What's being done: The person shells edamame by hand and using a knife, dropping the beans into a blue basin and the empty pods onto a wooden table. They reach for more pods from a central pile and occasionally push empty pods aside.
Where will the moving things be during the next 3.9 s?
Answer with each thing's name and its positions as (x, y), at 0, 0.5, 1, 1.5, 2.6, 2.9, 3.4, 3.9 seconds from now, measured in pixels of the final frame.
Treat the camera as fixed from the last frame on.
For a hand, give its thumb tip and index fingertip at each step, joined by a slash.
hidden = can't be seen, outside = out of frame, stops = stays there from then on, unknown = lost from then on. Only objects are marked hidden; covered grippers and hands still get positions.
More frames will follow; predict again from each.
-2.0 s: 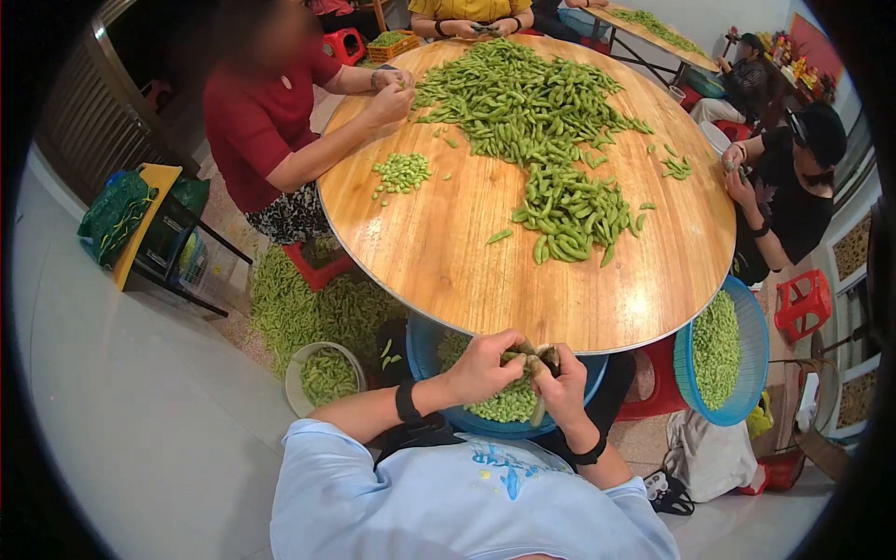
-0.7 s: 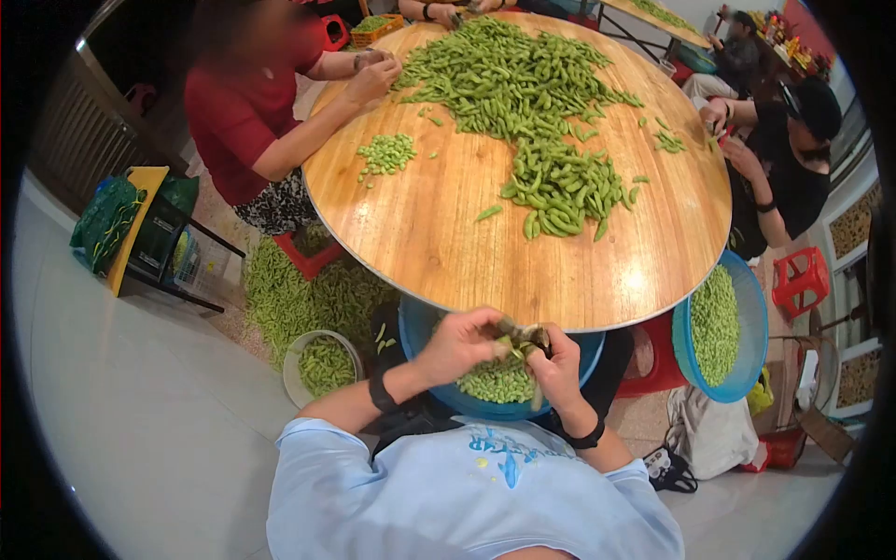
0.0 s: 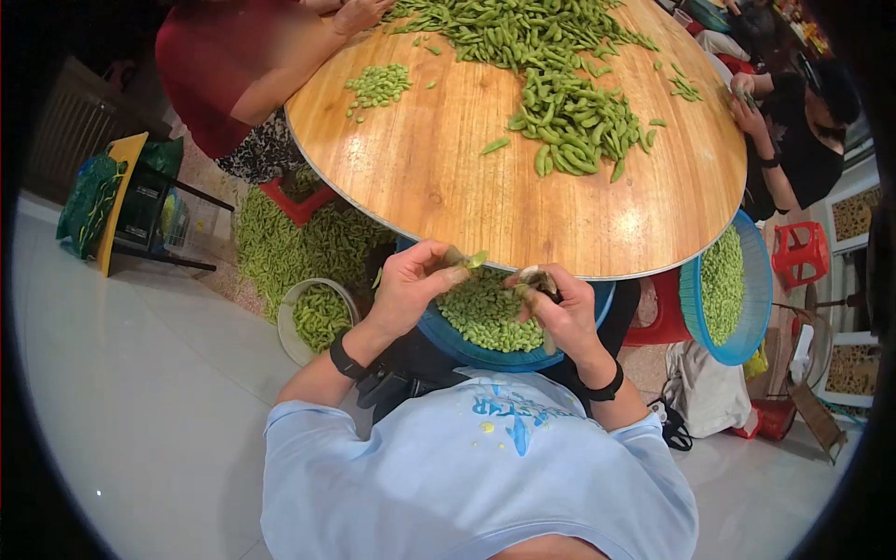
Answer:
small knife with cream handle: (547, 328) (504, 329) (523, 334) (530, 336) (536, 304) (544, 297) (570, 349) (556, 367)
green edamame pod: (473, 260) (457, 268) (498, 280) (508, 286) (516, 284) (523, 290) hidden hidden
left hand: (460, 272)/(462, 259) (446, 269)/(455, 258) (483, 285)/(487, 277) (496, 290)/(498, 292) (503, 291)/(504, 266) (505, 302)/(517, 279) (416, 235)/(413, 231) (500, 154)/(498, 150)
right hand: (529, 295)/(519, 285) (466, 290)/(461, 253) (506, 289)/(500, 283) (517, 291)/(514, 287) (523, 300)/(532, 278) (529, 302)/(533, 284) (552, 298)/(558, 308) (564, 306)/(545, 309)

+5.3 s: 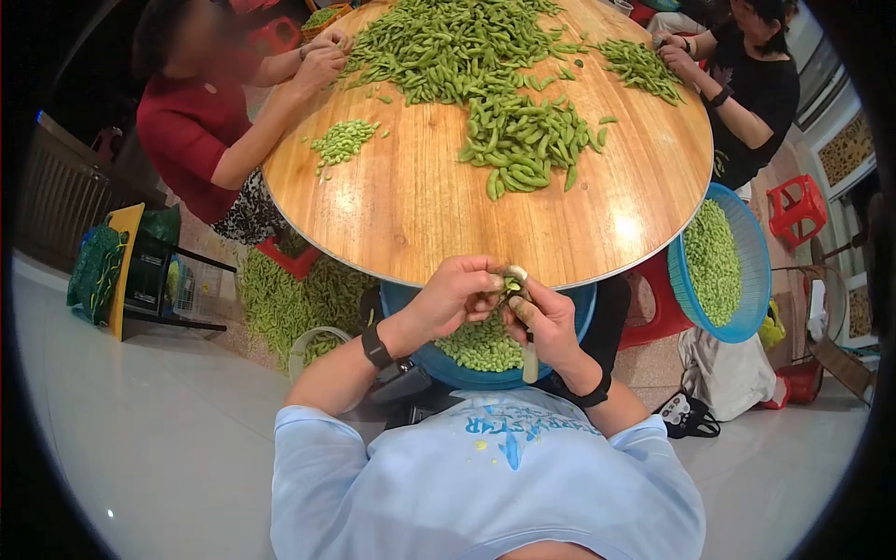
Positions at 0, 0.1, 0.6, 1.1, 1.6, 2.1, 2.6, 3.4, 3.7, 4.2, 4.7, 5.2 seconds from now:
small knife with cream handle: (529, 350) (525, 353) (528, 309) (527, 315) (538, 374) (536, 342) (533, 354) (536, 364) (528, 368) (539, 346) (527, 315) (525, 313)
green edamame pod: (511, 286) (510, 288) (497, 301) hidden hidden hidden hidden hidden hidden hidden hidden hidden
green edamame pod: hidden hidden hidden hidden (492, 187) (509, 248) (513, 273) (511, 281) (509, 281) (521, 277) (513, 302) (509, 311)
left hand: (497, 280)/(506, 282) (500, 283)/(507, 284) (495, 303)/(500, 305) (366, 308)/(359, 305) (486, 195)/(475, 185) (495, 255)/(502, 256) (498, 280)/(508, 280) (499, 298)/(507, 281) (498, 299)/(499, 287) (508, 298)/(512, 291) (493, 317)/(496, 309) (498, 333)/(495, 328)
right hand: (515, 309)/(503, 278) (513, 309)/(500, 278) (516, 310)/(511, 296) (514, 319)/(512, 313) (528, 324)/(512, 321) (537, 279)/(521, 258) (530, 295)/(510, 264) (531, 290)/(519, 290) (521, 296)/(509, 292) (520, 297)/(531, 264) (516, 312)/(515, 291) (518, 314)/(515, 292)

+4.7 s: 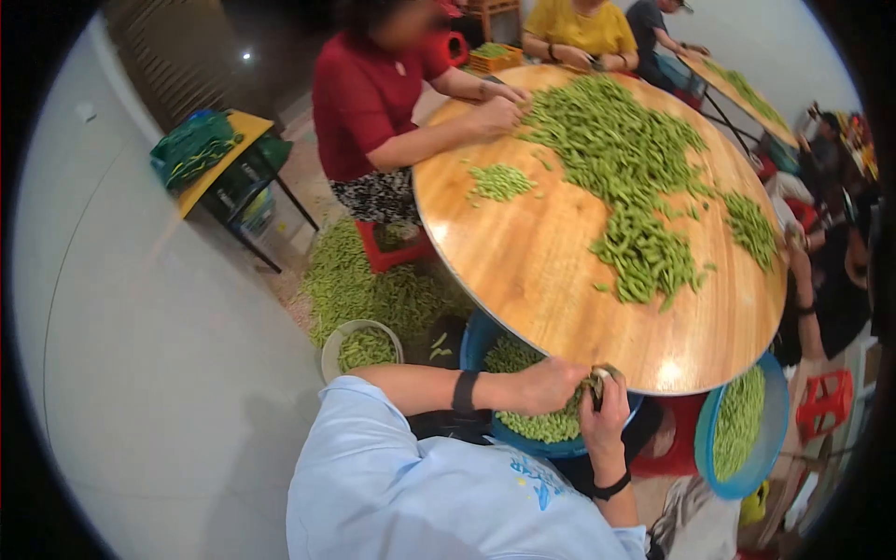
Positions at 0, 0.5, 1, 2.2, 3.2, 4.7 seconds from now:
small knife with cream handle: (596, 395) (595, 393) (578, 405) (585, 415) (613, 389) (601, 428)
green edamame pod: (589, 381) (585, 386) (450, 340) hidden hidden hidden
short green edamame pod: (601, 287) (601, 287) (601, 287) (597, 348) (593, 367) hidden
left hand: (567, 386)/(572, 381) (567, 399)/(566, 395) (435, 349)/(431, 346) (598, 348)/(598, 337) (595, 358)/(598, 348) (635, 296)/(637, 289)
right hand: (588, 390)/(598, 372) (587, 392)/(598, 373) (568, 407)/(571, 399) (607, 370)/(602, 343) (595, 379)/(609, 359) (629, 382)/(617, 366)

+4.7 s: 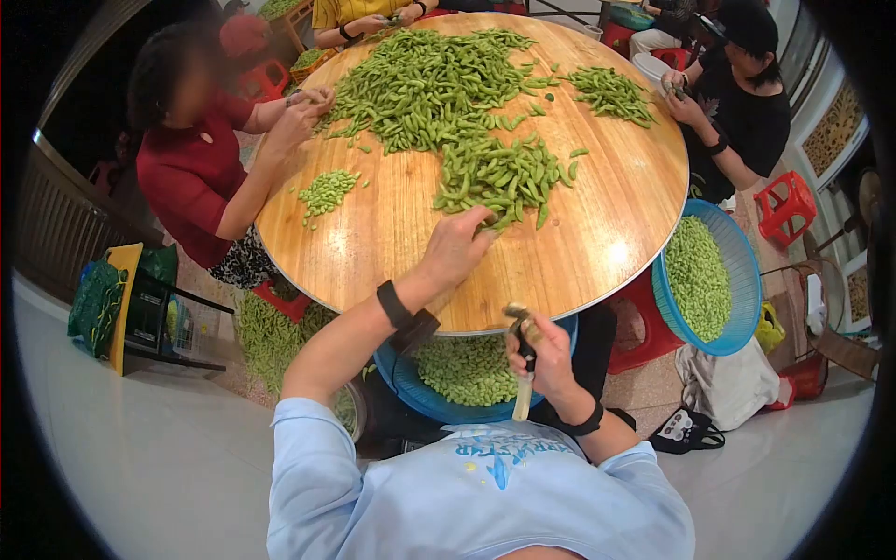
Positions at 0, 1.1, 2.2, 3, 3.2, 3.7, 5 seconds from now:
small knife with cream handle: (525, 381) (524, 389) (517, 326) (511, 337) (496, 358) (502, 362) (514, 372)
green edamame pod: (489, 224) (501, 307) (499, 311) (488, 340) (481, 351) (481, 363) hidden
left hand: (491, 233)/(489, 225) (484, 307)/(487, 307) (475, 324)/(480, 316) (478, 348)/(477, 340) (481, 356)/(483, 346) (469, 382)/(472, 356) (488, 303)/(498, 293)
right hand: (528, 322)/(509, 312) (519, 318)/(500, 314) (494, 326)/(510, 290) (500, 335)/(502, 321) (494, 356)/(490, 342) (492, 365)/(493, 351) (517, 310)/(497, 292)

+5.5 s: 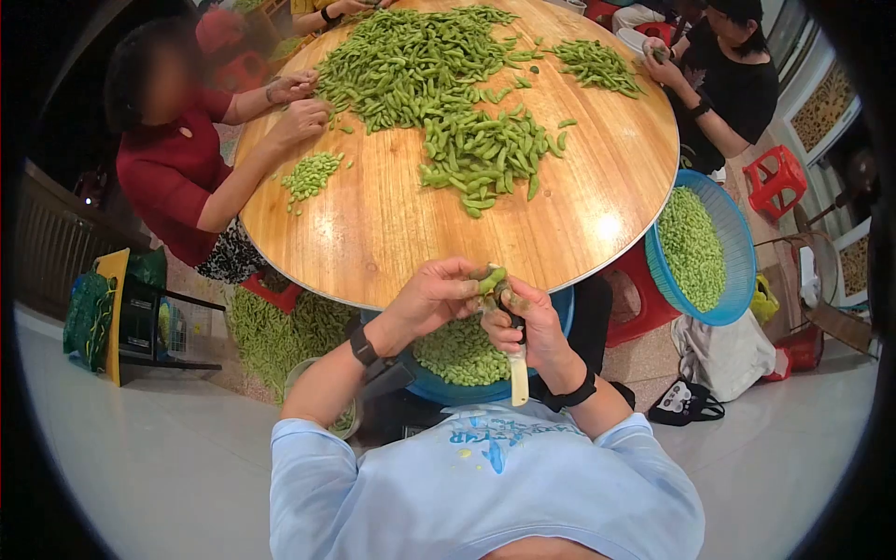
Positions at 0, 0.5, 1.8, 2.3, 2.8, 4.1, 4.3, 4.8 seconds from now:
small knife with cream handle: (518, 361) (513, 367) (551, 358) (507, 343) (491, 338) (501, 358) (503, 358) (509, 366)
green edamame pod: (491, 280) (488, 279) (472, 337) (487, 342) hidden hidden hidden hidden
left hand: (473, 282)/(484, 274) (477, 290)/(477, 277) (478, 329)/(476, 337) (481, 356)/(484, 331) (383, 298)/(383, 293) (468, 290)/(472, 286) (469, 291)/(472, 286) (469, 301)/(476, 302)
right hand: (511, 293)/(488, 279) (505, 290)/(486, 279) (481, 347)/(489, 335) (500, 348)/(504, 332) (472, 343)/(476, 331) (490, 302)/(471, 278) (493, 304)/(473, 278) (494, 311)/(476, 304)

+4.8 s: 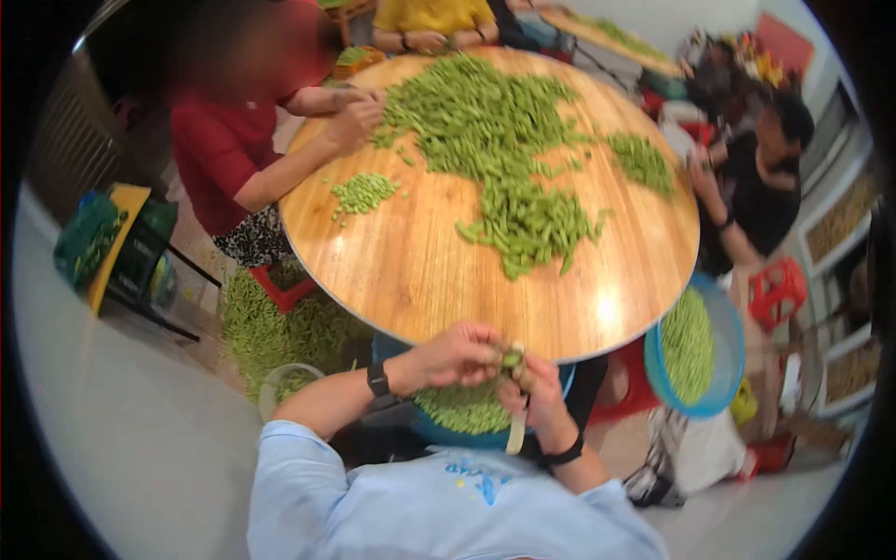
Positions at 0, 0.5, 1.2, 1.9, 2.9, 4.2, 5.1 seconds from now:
small knife with cream handle: (519, 417) (525, 436) (505, 436) (525, 382) (542, 418) (534, 400) (526, 395)
green edamame pod: hidden hidden hidden hidden hidden (520, 234) (527, 316)
left hand: (499, 353)/(503, 355) (495, 381)/(486, 369) (496, 358)/(501, 354) (497, 377)/(503, 363) (386, 344)/(384, 335) (515, 246)/(515, 232) (513, 323)/(516, 316)
right hand: (519, 367)/(501, 357) (523, 376)/(513, 366) (514, 369)/(503, 359) (510, 381)/(516, 377) (557, 363)/(543, 364) (551, 338)/(538, 329) (534, 338)/(521, 314)

